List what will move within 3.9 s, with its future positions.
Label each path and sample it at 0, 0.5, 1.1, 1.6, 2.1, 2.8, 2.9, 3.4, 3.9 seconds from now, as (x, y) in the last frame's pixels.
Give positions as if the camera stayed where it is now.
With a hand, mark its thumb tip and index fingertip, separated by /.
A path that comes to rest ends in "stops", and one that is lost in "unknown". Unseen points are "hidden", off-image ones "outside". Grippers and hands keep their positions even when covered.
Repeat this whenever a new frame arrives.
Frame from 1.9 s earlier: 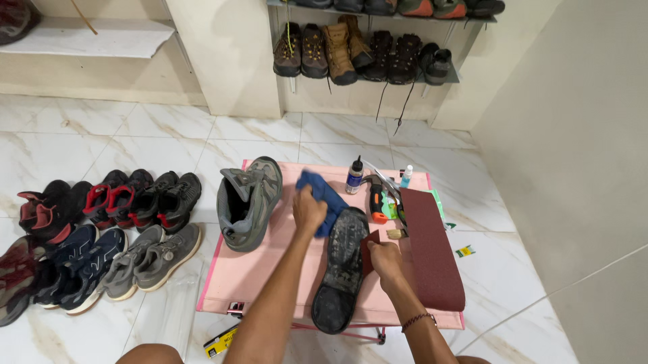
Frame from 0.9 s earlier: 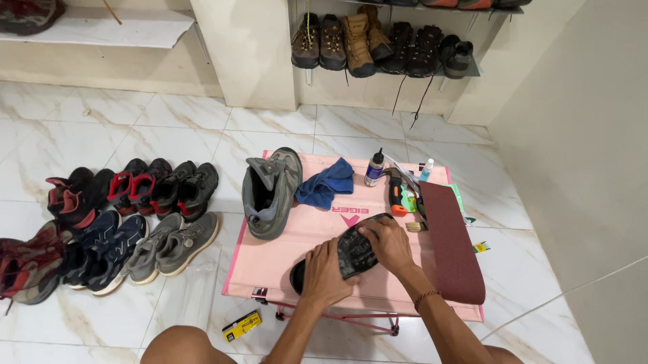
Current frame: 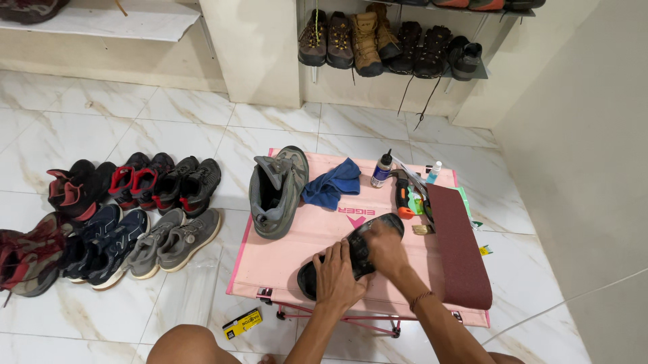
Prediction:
small piece of maroon sandpaper: hidden hidden hidden hidden hidden (373, 225) (358, 236) hidden hidden
right hand: (377, 243)/(368, 239) (374, 252)/(360, 245) (388, 243)/(364, 236) (370, 256)/(357, 248) (390, 239)/(372, 231) (386, 230)/(375, 231) (372, 241)/(360, 244) (373, 243)/(366, 235) (377, 247)/(366, 247)

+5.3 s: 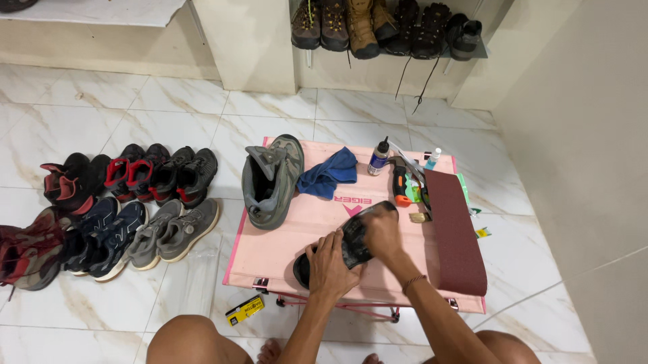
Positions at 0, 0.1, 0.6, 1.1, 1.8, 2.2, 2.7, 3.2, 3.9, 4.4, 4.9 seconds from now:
left hand: (365, 264)/(341, 231) (364, 264)/(342, 230) (362, 269)/(341, 229) (363, 267)/(342, 231) (362, 269)/(342, 229) (358, 268)/(342, 230) (354, 271)/(342, 229) (364, 267)/(343, 230) stops
right hand: (376, 228)/(361, 221) (371, 235)/(359, 229) (357, 239)/(353, 234) (381, 219)/(379, 220) (365, 241)/(360, 243) (358, 240)/(358, 239) (359, 237)/(358, 236) (383, 219)/(382, 217) (363, 226)/(361, 225) (379, 216)/(377, 217) (378, 215)/(377, 215)

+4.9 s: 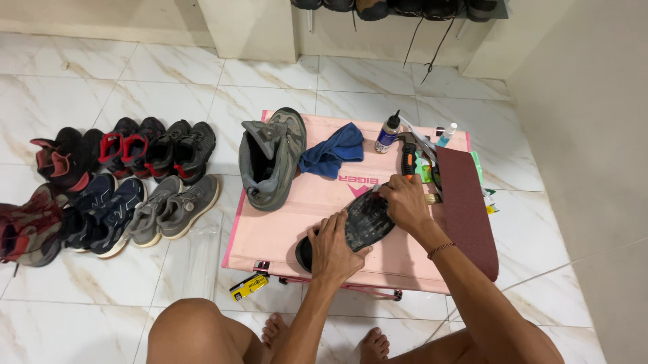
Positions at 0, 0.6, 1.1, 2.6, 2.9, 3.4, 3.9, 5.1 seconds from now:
small piece of maroon sandpaper: (378, 189) (377, 188) (377, 187) hidden hidden hidden (348, 221) hidden
left hand: (369, 252)/(346, 212) (367, 253)/(346, 210) (369, 251)/(345, 211) (350, 253)/(335, 231) (348, 256)/(336, 230) (348, 257)/(334, 226) (348, 257)/(332, 226) (341, 260)/(323, 226)
right hand: (383, 194)/(382, 195) (374, 205)/(372, 203) (380, 192)/(380, 193) (354, 233)/(355, 234) (346, 239)/(350, 243) (352, 231)/(355, 233) (354, 223)/(360, 226) (348, 231)/(344, 236)

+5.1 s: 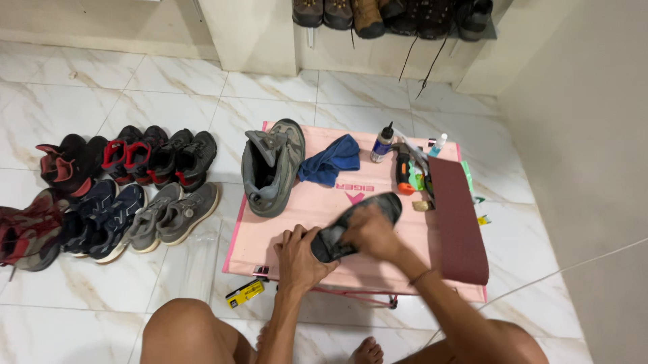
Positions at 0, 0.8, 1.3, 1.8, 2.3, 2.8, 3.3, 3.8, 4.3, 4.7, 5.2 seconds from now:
black shoe sole: (345, 229) (357, 237) stops
left hand: (337, 265)/(320, 233) (335, 263)/(329, 216) (336, 267)/(328, 216) (335, 265)/(327, 218) (337, 266)/(328, 219) (336, 266)/(327, 220) (336, 266)/(326, 219) (333, 265)/(325, 220) stops
right hand: (344, 237)/(340, 242) (341, 250)/(341, 249) (344, 254)/(346, 253) (342, 254)/(348, 254) (348, 254)/(352, 253) (339, 255)/(343, 254) (345, 254)/(346, 251) (347, 254)/(350, 253) (334, 255)/(336, 254) (341, 256)/(344, 255) (346, 254)/(347, 251)

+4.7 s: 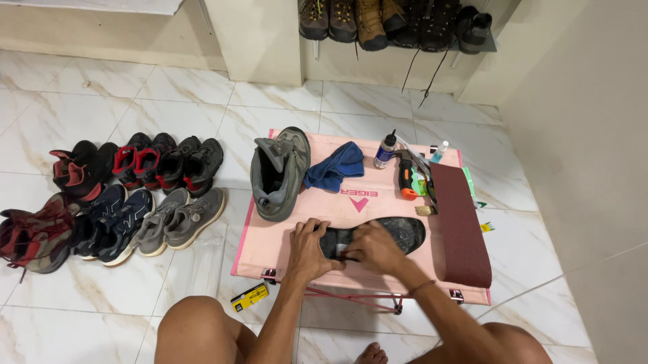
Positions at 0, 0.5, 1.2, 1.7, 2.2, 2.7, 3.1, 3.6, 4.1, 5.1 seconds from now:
black shoe sole: (360, 240) (360, 240) (362, 239) (358, 239) (361, 238) (360, 240) (362, 240) (362, 238) (348, 223) (349, 220)
small piece of maroon sandpaper: (343, 249) (340, 246) (335, 242) (355, 236) (348, 239) (347, 239) (335, 244) (351, 241) (386, 218) (352, 215)
left hand: (339, 268)/(331, 226) (340, 271)/(331, 227) (341, 270)/(332, 228) (338, 269)/(330, 227) (338, 270)/(331, 227) (338, 270)/(331, 227) (340, 271)/(333, 229) (339, 269)/(330, 229) (353, 252)/(319, 230) (360, 267)/(330, 240)
right hand: (345, 259)/(348, 258) (351, 256)/(352, 254) (336, 250)/(338, 250) (356, 243)/(357, 242) (349, 245)/(353, 245) (347, 245)/(350, 246) (334, 254)/(340, 255) (354, 249)/(356, 247) (382, 212)/(380, 209) (352, 221)/(352, 222)

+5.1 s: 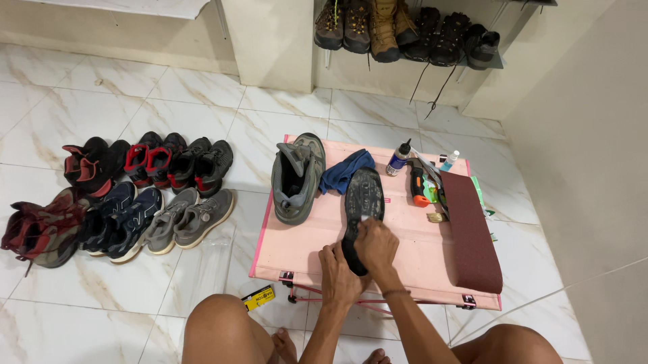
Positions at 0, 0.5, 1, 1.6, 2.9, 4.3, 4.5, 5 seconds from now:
small piece of maroon sandpaper: (364, 219) (364, 219) (360, 225) (363, 226) (358, 225) (357, 205) (356, 224) (360, 204)
right hand: (364, 226)/(364, 227) (361, 225)/(363, 229) (360, 230)/(362, 240) (359, 232)/(362, 236) (363, 235)/(358, 240) (357, 209)/(357, 218) (356, 229)/(357, 234) (358, 209)/(362, 215)

